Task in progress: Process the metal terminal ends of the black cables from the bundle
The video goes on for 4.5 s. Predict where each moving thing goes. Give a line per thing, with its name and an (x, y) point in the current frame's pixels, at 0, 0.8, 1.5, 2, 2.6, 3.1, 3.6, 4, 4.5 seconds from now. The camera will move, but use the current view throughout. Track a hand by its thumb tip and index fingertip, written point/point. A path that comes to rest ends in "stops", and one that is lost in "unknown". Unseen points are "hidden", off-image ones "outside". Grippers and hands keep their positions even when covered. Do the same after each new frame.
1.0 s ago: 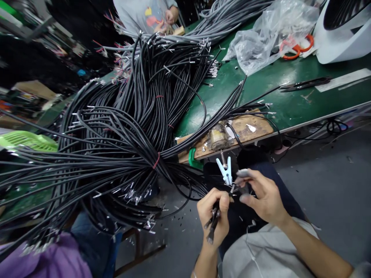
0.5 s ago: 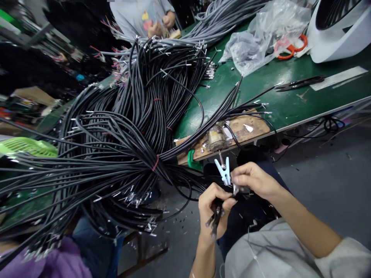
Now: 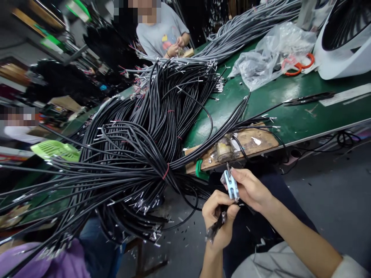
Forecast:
bunch of black cables: (221, 214) (224, 221) (223, 224) (226, 225) (230, 229) (222, 224) (222, 226) (223, 225) (221, 219)
left hand: (238, 205)/(235, 208) (242, 216)/(240, 215) (233, 209)/(236, 214) (239, 210)/(241, 214) (239, 215)/(243, 219) (228, 206)/(234, 217) (231, 206)/(236, 220) (242, 217)/(240, 221) (236, 207)/(235, 211)
right hand: (231, 169)/(225, 184) (241, 213)/(238, 217) (239, 201)/(238, 208) (240, 205)/(239, 190) (243, 206)/(239, 203) (237, 203)/(236, 206) (237, 206)/(236, 211) (239, 205)/(249, 215) (228, 170)/(226, 185)

